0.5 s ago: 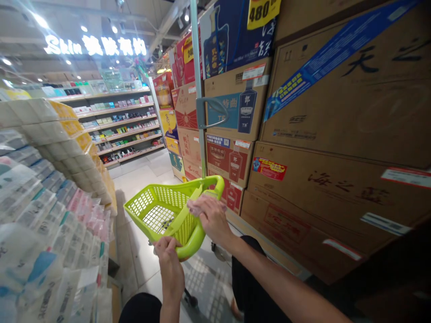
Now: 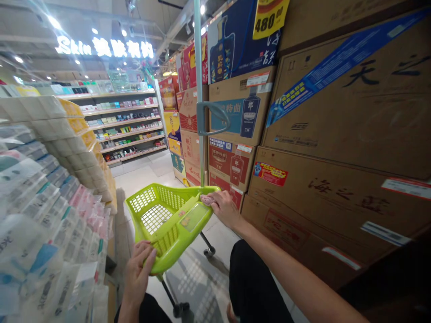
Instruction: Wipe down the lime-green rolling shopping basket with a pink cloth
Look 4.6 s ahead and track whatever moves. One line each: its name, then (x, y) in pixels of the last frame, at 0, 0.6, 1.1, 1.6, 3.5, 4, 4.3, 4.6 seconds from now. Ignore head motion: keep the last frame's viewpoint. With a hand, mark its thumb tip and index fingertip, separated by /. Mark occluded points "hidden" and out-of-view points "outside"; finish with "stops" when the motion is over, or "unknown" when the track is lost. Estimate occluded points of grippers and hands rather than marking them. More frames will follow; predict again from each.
lime-green rolling shopping basket: (167, 220) (162, 221) (155, 231) (160, 227) (154, 203) (159, 192) (169, 188) (175, 186)
pink cloth: (207, 199) (206, 189) hidden hidden hidden (187, 189) (187, 189) (182, 192)
left hand: (157, 252)/(157, 263) (186, 231)/(173, 223) (163, 201)/(162, 209) (164, 196)/(163, 200) (153, 218)/(154, 216) (185, 207)/(176, 213) (184, 207)/(170, 216) (176, 207)/(162, 217)
right hand: (213, 199)/(208, 197) (203, 186)/(205, 188) (198, 210)/(194, 205) (200, 207)/(197, 203) unknown

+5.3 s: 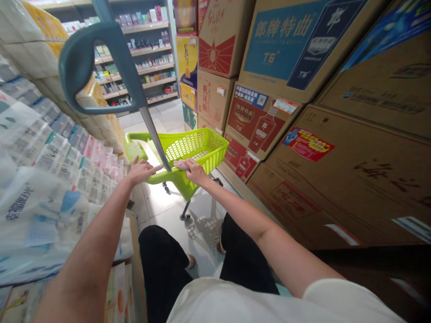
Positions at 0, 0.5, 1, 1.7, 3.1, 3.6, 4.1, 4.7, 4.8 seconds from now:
lime-green rolling shopping basket: (183, 157) (180, 157) (180, 159) (182, 161) (182, 152) (183, 152) (181, 152) (177, 151) (176, 149)
pink cloth: (182, 165) (178, 164) (196, 159) (209, 156) (180, 170) (193, 177) (192, 174) (190, 170) (193, 165)
left hand: (159, 168)/(156, 178) (155, 168)/(147, 178) (153, 170)/(145, 180) (152, 172)/(146, 181) (168, 166)/(167, 176) (174, 166)/(172, 176) (175, 165)/(174, 175) (181, 165)/(184, 172) (183, 167)/(186, 173)
right hand: (188, 170)/(180, 162) (180, 167)/(177, 161) (190, 159)/(191, 157) (199, 157)/(202, 154) (179, 166)/(183, 156) (187, 182)/(193, 171) unknown

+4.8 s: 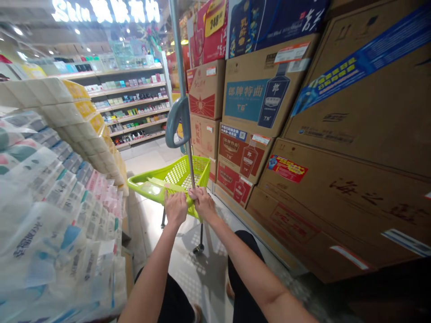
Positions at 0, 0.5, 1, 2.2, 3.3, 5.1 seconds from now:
lime-green rolling shopping basket: (176, 179) (174, 180) (174, 185) (179, 186) (176, 187) (185, 190)
pink cloth: (192, 194) (184, 202) (197, 199) (199, 202) (190, 191) (178, 212)
left hand: (182, 195)/(186, 201) (174, 194)/(177, 199) (181, 196)/(183, 201) (177, 195)/(169, 190) (167, 205)/(172, 201) (153, 214)/(161, 206)
right hand: (194, 201)/(187, 194) (193, 201)/(186, 196) (198, 200)/(195, 199) (205, 208)/(196, 196) (193, 192)/(190, 187) (179, 215)/(179, 214)

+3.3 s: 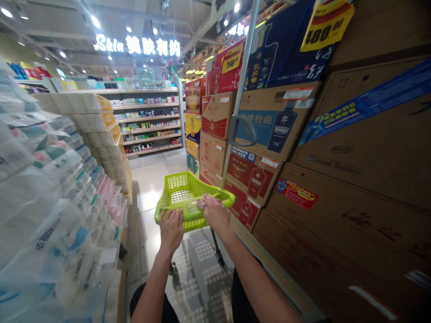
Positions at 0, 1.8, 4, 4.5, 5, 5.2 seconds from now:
lime-green rolling shopping basket: (188, 197) (197, 202) (202, 198) (196, 199) stops
pink cloth: (202, 204) (187, 224) hidden (219, 206) (217, 212) (197, 221)
left hand: (179, 215)/(182, 212) (166, 222)/(173, 215) (203, 225)/(198, 213) (198, 226)/(192, 212) (185, 218)/(186, 222) (187, 222)/(189, 222)
right hand: (205, 205)/(202, 199) (189, 226)/(188, 226) unknown

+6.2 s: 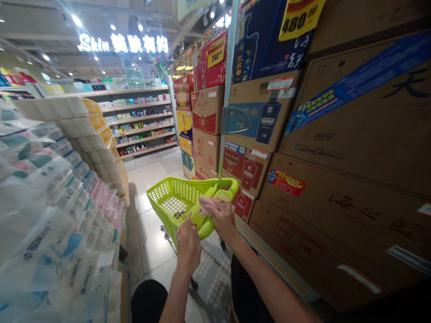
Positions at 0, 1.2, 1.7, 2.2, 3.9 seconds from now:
lime-green rolling shopping basket: hidden (172, 217) (170, 228) (174, 225) (169, 226)
pink cloth: (206, 205) (205, 218) (212, 221) (239, 212) (221, 210)
right hand: (209, 211)/(202, 209) (210, 235)/(200, 220) (214, 231)/(208, 220) (232, 223)/(238, 211) (223, 213)/(223, 217)

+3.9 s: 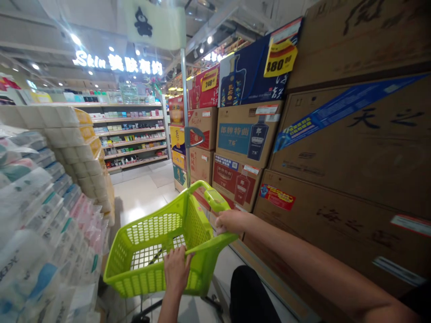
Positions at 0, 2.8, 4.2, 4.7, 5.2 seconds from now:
lime-green rolling shopping basket: (166, 246) (172, 237) (180, 233) stops
pink cloth: (221, 226) (221, 245) (200, 231) (190, 240) (193, 230)
left hand: (192, 251)/(188, 251) (197, 233)/(196, 234) (189, 258)/(189, 247) (180, 264)/(179, 251) (163, 280)/(165, 261)
right hand: (223, 229)/(223, 233) (217, 232)/(222, 225) (210, 230)/(202, 221) (200, 239)/(192, 232) (195, 244)/(188, 235)

